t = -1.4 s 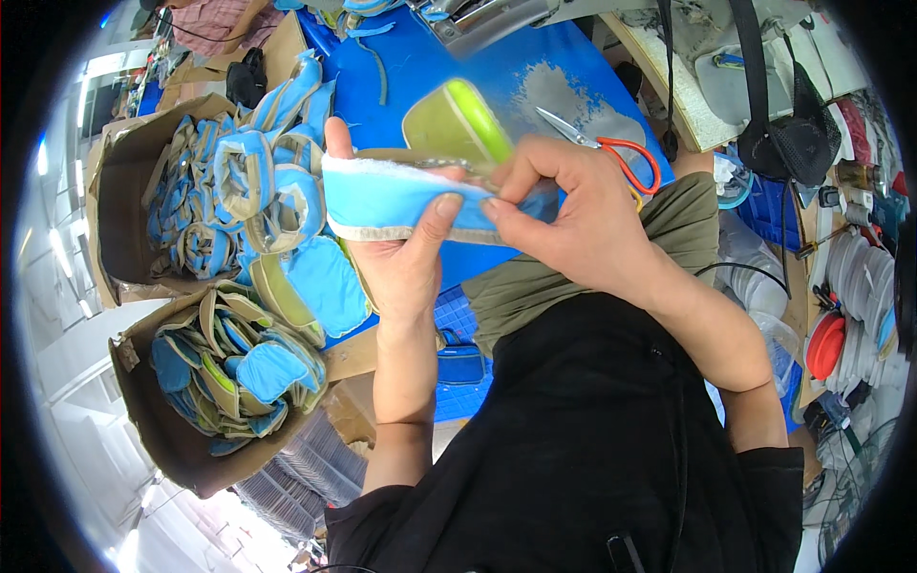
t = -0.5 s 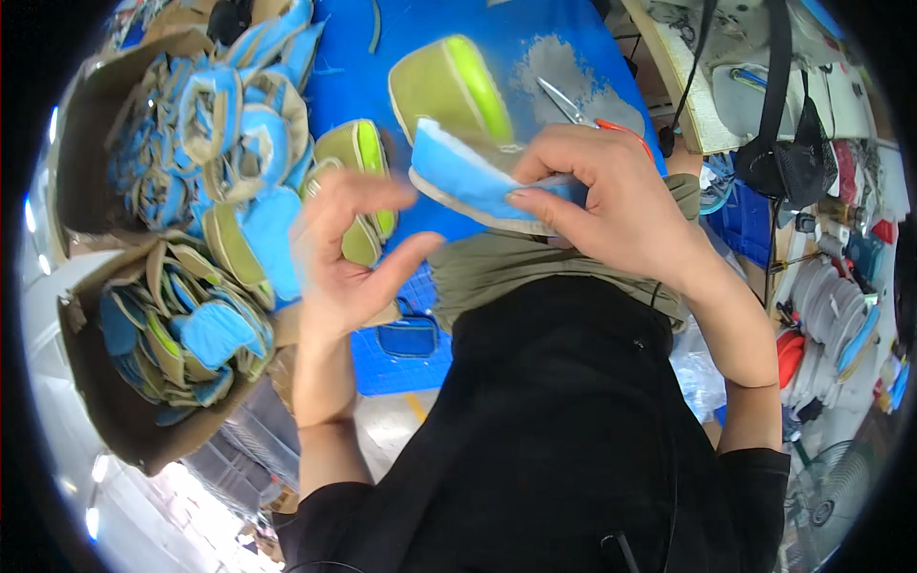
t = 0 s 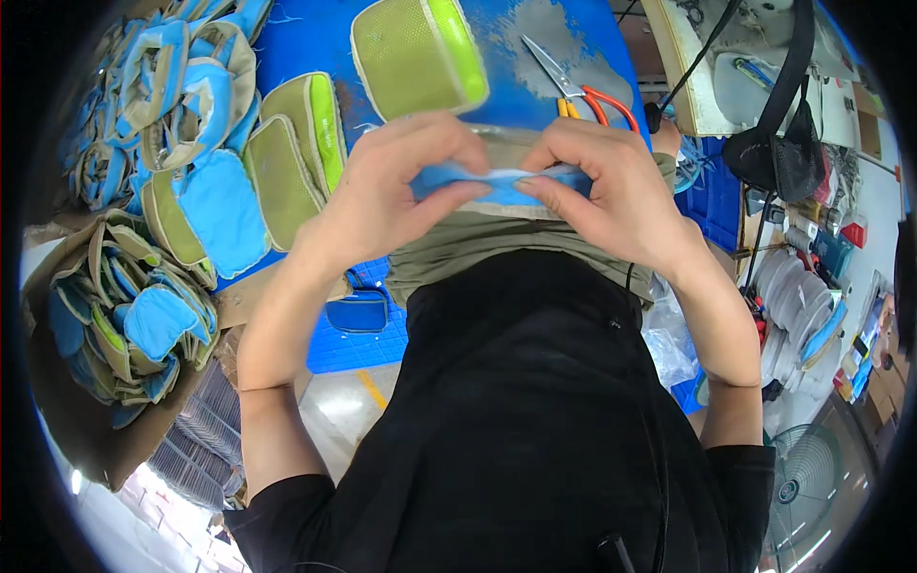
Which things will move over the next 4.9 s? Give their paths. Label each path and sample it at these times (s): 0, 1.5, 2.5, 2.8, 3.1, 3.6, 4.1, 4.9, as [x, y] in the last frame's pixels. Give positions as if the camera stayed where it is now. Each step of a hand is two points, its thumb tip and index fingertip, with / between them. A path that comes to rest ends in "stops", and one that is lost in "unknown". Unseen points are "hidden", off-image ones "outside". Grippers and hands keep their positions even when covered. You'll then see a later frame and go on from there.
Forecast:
blue and khaki zippered fabric loop: [499, 179] [497, 175] [496, 176] [493, 174] [491, 175] [488, 175] [486, 183] [554, 206]
left hand: [474, 190]/[474, 172] [472, 172]/[449, 162] [477, 175]/[466, 162] [471, 170]/[458, 160] [475, 169]/[453, 163] [472, 169]/[456, 157] [474, 170]/[463, 135] [385, 97]/[345, 81]
right hand: [533, 188]/[542, 172] [529, 176]/[540, 157] [520, 176]/[518, 148] [520, 179]/[526, 165] [517, 177]/[533, 169] [506, 178]/[510, 166] [500, 188]/[508, 182] [586, 276]/[601, 267]

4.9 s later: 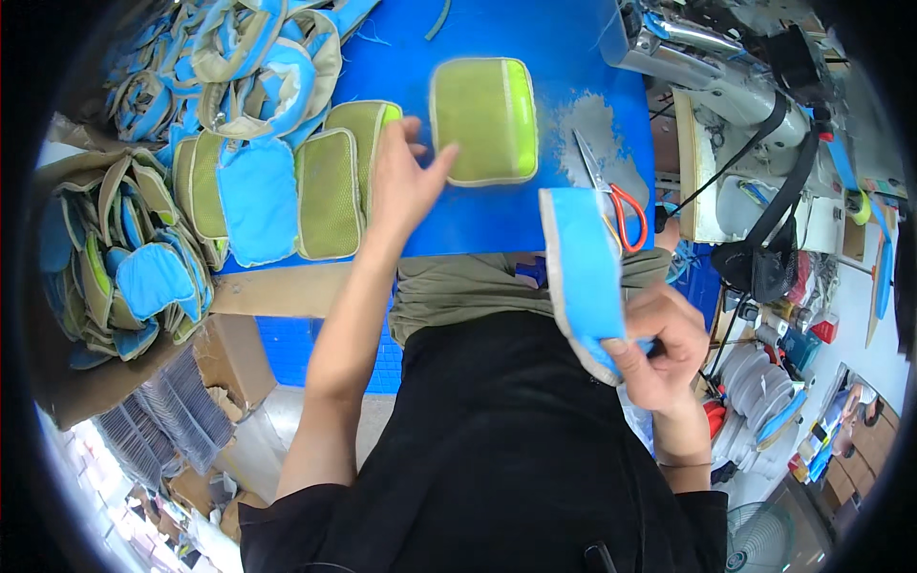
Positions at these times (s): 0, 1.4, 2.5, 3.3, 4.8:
blue and khaki zippered fabric loop: [587, 284] [557, 231] [564, 242] [561, 254] [549, 202]
green mesh pouch panel with lime stripe: [483, 122] [515, 116] [544, 178] [533, 195] [578, 277]
left hand: [447, 150]/[415, 123] [554, 165]/[568, 166] [546, 175]/[525, 170] [534, 203]/[505, 198] [569, 110]/[551, 57]
right hand: [601, 339]/[614, 334] [590, 237]/[598, 227] [608, 240]/[616, 231] [603, 239]/[631, 248] [611, 204]/[578, 168]

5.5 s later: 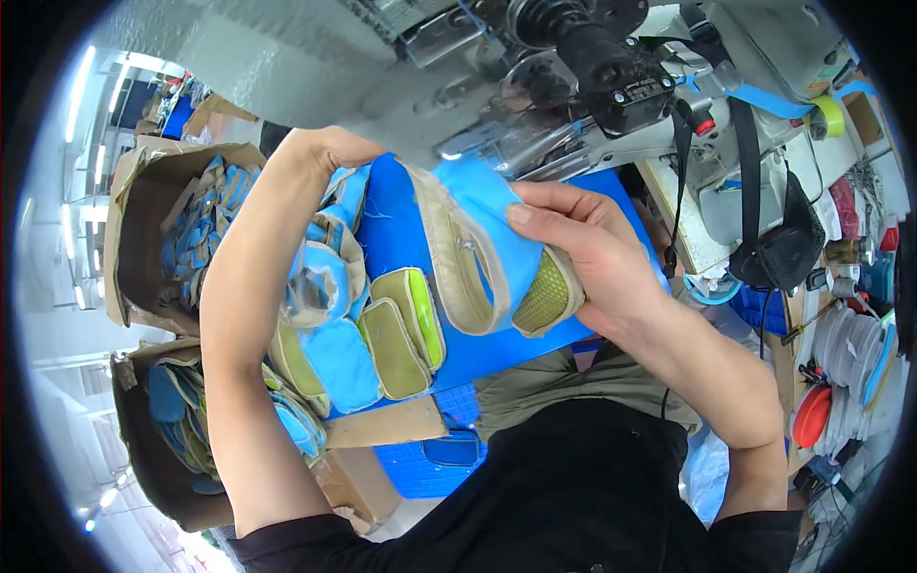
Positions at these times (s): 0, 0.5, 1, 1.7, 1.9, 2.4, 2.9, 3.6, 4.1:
blue and khaki zippered fabric loop: [476, 244] [463, 236] [473, 225] [508, 291] [507, 295] [507, 287] [516, 300] [518, 301] [488, 315]
green mesh pouch panel with lime stripe: [547, 291] [523, 284] [535, 276] [551, 264] [556, 261] [525, 221] [553, 259] [553, 258] [540, 256]
left hand: [414, 121]/[432, 82] [397, 106]/[404, 79] [431, 157]/[415, 146] [554, 393]/[562, 375] [548, 403]/[555, 380] [551, 401]/[560, 377] [561, 391]/[568, 376] [527, 394]/[534, 363] [485, 234]/[475, 222]
right hand: [516, 212]/[495, 201] [513, 196]/[502, 191] [520, 205]/[508, 193] [551, 271]/[543, 242] [558, 229]/[545, 202] [501, 237]/[521, 204] [566, 365]/[574, 329] [566, 378]/[579, 386] [545, 392]/[558, 386]

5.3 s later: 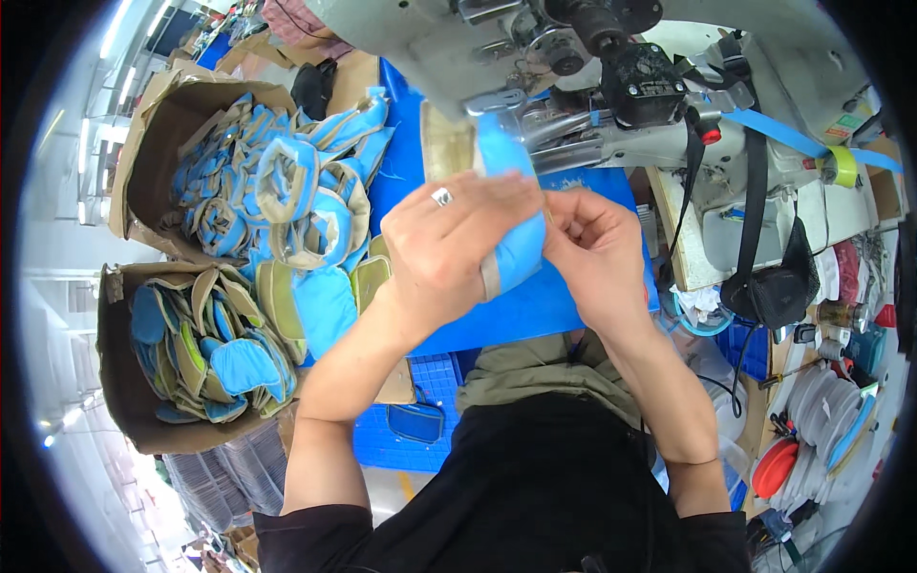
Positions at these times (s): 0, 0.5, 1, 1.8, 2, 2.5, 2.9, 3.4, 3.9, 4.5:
blue and khaki zippered fabric loop: [494, 201] [500, 194] [496, 207] [499, 197] [500, 187] [467, 189] [496, 187] [505, 203] [471, 202] [514, 213]
green mesh pouch panel with lime stripe: hidden hidden hidden hidden hidden [509, 164] [511, 166] [514, 169] [516, 172] [518, 183]
left hand: [534, 222]/[529, 200] [527, 200]/[528, 179] [513, 196]/[517, 170] [525, 210]/[525, 196] [526, 208]/[525, 193] [496, 188]/[478, 151] [517, 209]/[510, 195] [504, 194]/[510, 183] [481, 185]/[461, 150] [501, 200]/[522, 179]
right hand: [530, 215]/[525, 205] [526, 200]/[520, 189] [513, 244]/[514, 238] [513, 200]/[528, 194] [511, 201]/[527, 190] [502, 185]/[523, 172] [508, 193]/[524, 179] [515, 192]/[521, 168] [512, 189]/[529, 174] [532, 194]/[527, 175]

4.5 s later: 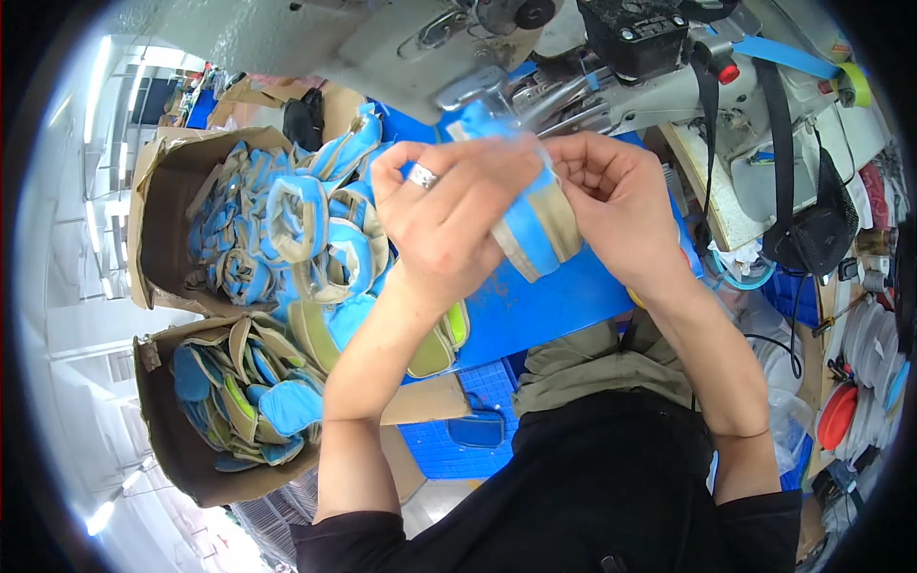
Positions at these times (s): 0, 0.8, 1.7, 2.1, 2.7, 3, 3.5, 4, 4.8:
blue and khaki zippered fabric loop: [527, 208] [481, 231] [487, 239] [511, 219] [506, 188] [468, 194] [471, 204] [508, 196] [494, 185]
green mesh pouch panel with lime stripe: [523, 174] [529, 190] [535, 220] [530, 202] [523, 176] [519, 163] [519, 181] hidden hidden
left hand: [509, 196]/[526, 169] [485, 187]/[454, 168] [518, 231]/[481, 182] [530, 223]/[516, 201] [512, 184]/[501, 164] [462, 146]/[447, 132] [495, 182]/[468, 143] [509, 200]/[509, 177] [489, 148]/[501, 140]
right hand: [543, 181]/[532, 162] [542, 212]/[526, 196] [545, 217]/[524, 193] [548, 216]/[534, 195] [532, 172]/[516, 156] [520, 182]/[510, 157] [520, 183]/[512, 165] [531, 177]/[521, 166] [520, 171]/[523, 150]

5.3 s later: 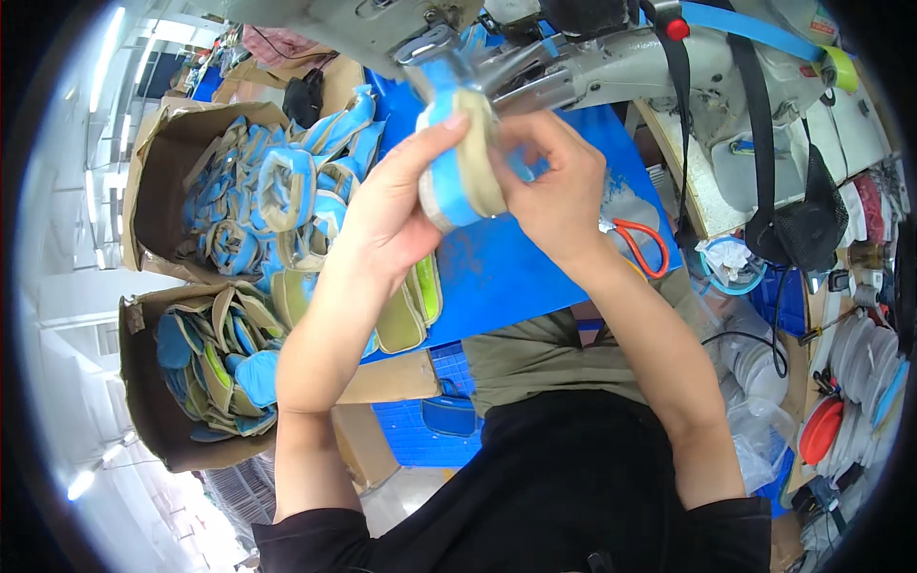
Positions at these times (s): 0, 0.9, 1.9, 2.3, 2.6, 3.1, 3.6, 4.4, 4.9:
blue and khaki zippered fabric loop: [461, 155] [443, 154] [469, 151] [464, 149] [460, 149] [472, 163] [475, 184] [468, 177] [468, 162]
green mesh pouch panel with lime stripe: hidden [477, 119] hidden hidden hidden hidden [548, 239] [531, 196] [528, 183]
left hand: [446, 115]/[470, 109] [403, 106]/[440, 95] [477, 124]/[479, 112] [476, 115]/[469, 100] [482, 126]/[467, 101] [486, 125]/[466, 97] [493, 118]/[461, 86] [498, 170]/[502, 160] [508, 154]/[504, 146]
right hand: [488, 151]/[503, 136] [491, 150]/[505, 138] [492, 158]/[501, 138] [484, 149]/[497, 129] [489, 153]/[500, 129] [494, 158]/[501, 137] [501, 154]/[498, 133] [527, 229]/[526, 201] [529, 222]/[525, 196]

